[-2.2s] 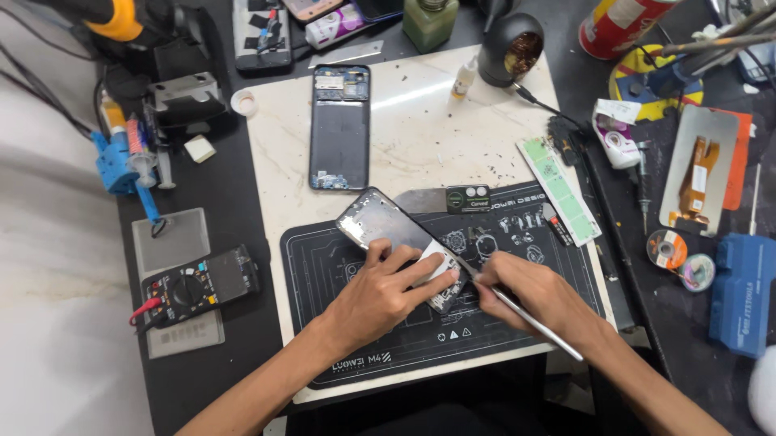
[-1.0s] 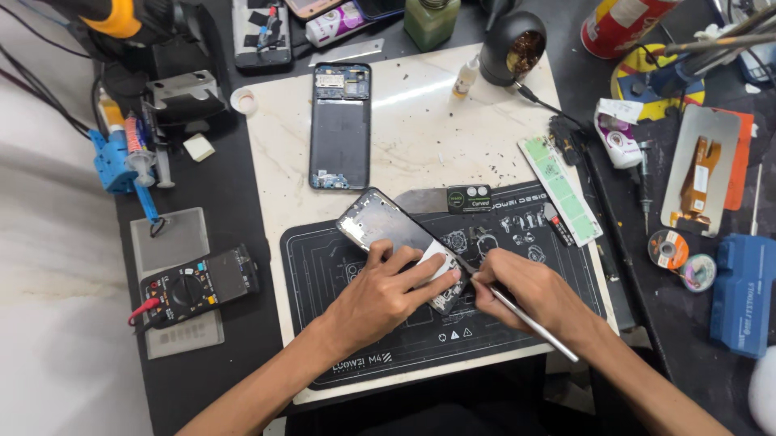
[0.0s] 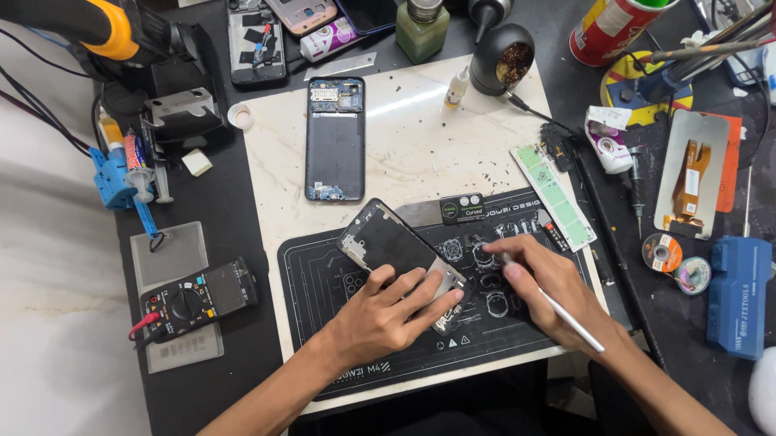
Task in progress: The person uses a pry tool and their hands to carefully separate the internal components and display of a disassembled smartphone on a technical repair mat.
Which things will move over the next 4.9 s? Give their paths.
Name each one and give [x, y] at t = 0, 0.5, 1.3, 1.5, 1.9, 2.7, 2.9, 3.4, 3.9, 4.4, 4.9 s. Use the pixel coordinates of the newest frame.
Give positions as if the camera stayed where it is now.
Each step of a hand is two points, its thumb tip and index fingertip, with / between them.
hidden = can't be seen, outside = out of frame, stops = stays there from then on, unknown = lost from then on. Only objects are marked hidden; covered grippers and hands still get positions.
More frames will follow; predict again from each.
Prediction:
silver pry knife: [549, 302] [528, 314] [529, 320] [519, 332] [523, 339] [521, 344] [524, 347] [519, 341] [519, 336] stops
left hand: [432, 314]/[458, 295] [430, 314]/[455, 296] [423, 303]/[449, 285] [422, 302]/[445, 282] [421, 301]/[445, 280] [422, 301]/[436, 280] stops
right hand: [512, 268]/[496, 250] [505, 296]/[505, 286] [506, 308]/[507, 293] [487, 318]/[491, 303] [487, 319]/[495, 309] [483, 322]/[491, 302] [484, 320]/[491, 302] [479, 319]/[486, 299] [482, 311]/[489, 293] stops

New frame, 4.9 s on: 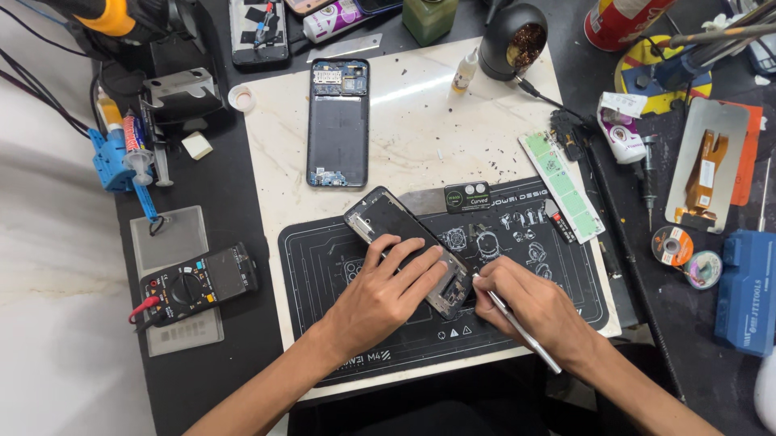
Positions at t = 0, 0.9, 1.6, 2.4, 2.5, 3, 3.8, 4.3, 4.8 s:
silver pry knife: [517, 322] [512, 318] [523, 333] [526, 336] [525, 335] [524, 332] [520, 325] [539, 330] [538, 334]
right hand: [478, 300]/[486, 282] [478, 302]/[484, 281] [488, 311]/[494, 303] [490, 312]/[500, 305] [488, 313]/[501, 306] [486, 311]/[493, 298] [481, 303]/[490, 294] [498, 305]/[501, 294] [497, 309]/[496, 295]

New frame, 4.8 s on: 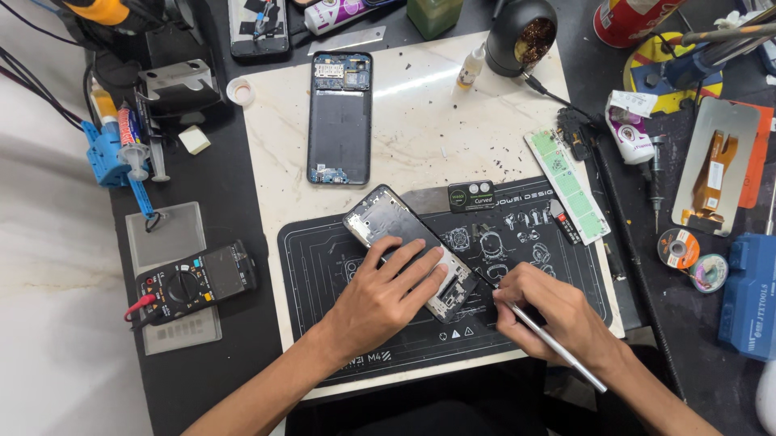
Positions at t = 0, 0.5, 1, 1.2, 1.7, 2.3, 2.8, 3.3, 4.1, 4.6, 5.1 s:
black and silver phone midframe: [410, 252] [410, 252] [410, 252] [411, 253] [415, 258] stops
silver pry knife: [544, 335] [538, 336] [536, 337] [531, 330] [533, 330] [531, 327] [529, 325] [532, 343] [533, 342] [534, 340] [531, 335]
left hand: [425, 287]/[441, 268] [425, 287]/[439, 269] [426, 288]/[441, 267] [425, 290]/[442, 269] [429, 295]/[454, 275] stops
right hand: [503, 309]/[502, 296] [496, 312]/[505, 301] [491, 307]/[504, 299] [488, 303]/[502, 297] [489, 308]/[495, 292] [487, 304]/[497, 292] [484, 303]/[487, 286] [497, 318]/[505, 310] [493, 316]/[503, 307] [494, 318]/[506, 309] [486, 316]/[500, 305]

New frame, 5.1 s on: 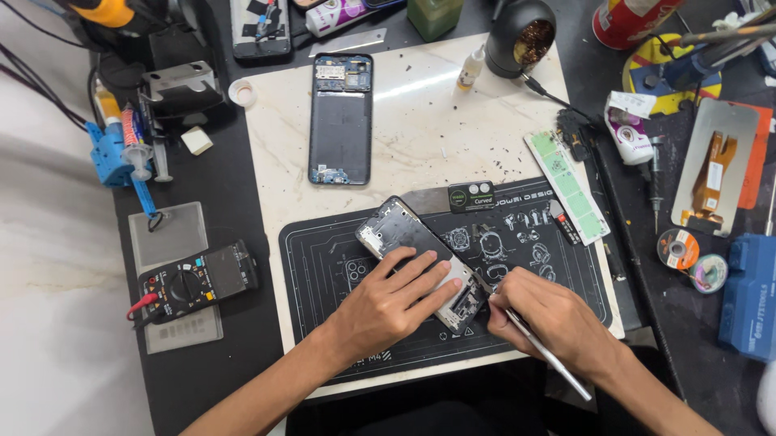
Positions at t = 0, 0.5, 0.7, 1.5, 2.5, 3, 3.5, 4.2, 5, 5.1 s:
silver pry knife: [532, 335] [527, 333] [522, 329] [528, 337] [522, 330] [549, 333] [537, 342] [526, 335] stops
right hand: [488, 317]/[502, 306] [485, 317]/[499, 303] [484, 312]/[499, 301] [485, 316]/[499, 305] [482, 308]/[497, 295] [500, 303]/[507, 289] [489, 305]/[502, 296] [484, 305]/[494, 292] stops

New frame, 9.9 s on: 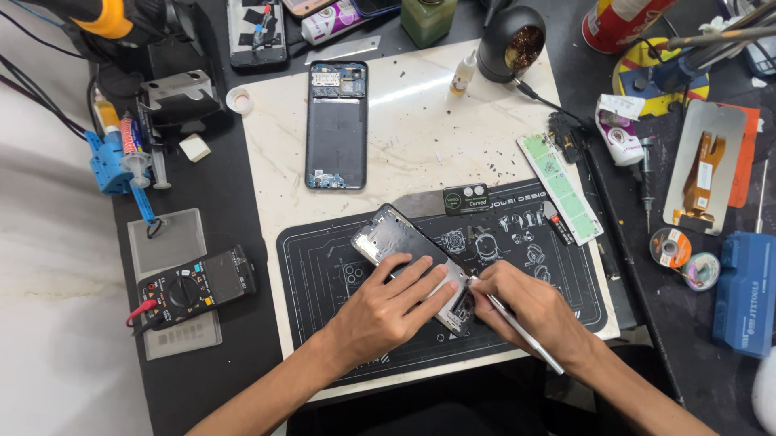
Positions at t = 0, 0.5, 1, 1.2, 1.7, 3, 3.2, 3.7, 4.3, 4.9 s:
silver pry knife: [515, 325] [517, 326] [518, 326] [514, 324] [515, 326] [525, 329] [522, 325] [515, 297] [507, 284] [487, 304]
right hand: [477, 304]/[483, 288] [475, 303]/[482, 288] [475, 298]/[482, 288] [474, 301]/[479, 284] [474, 303]/[479, 285] [482, 305]/[490, 294] [480, 305]/[489, 295] [474, 281]/[474, 258] [461, 270]/[465, 261] [462, 276]/[471, 259]

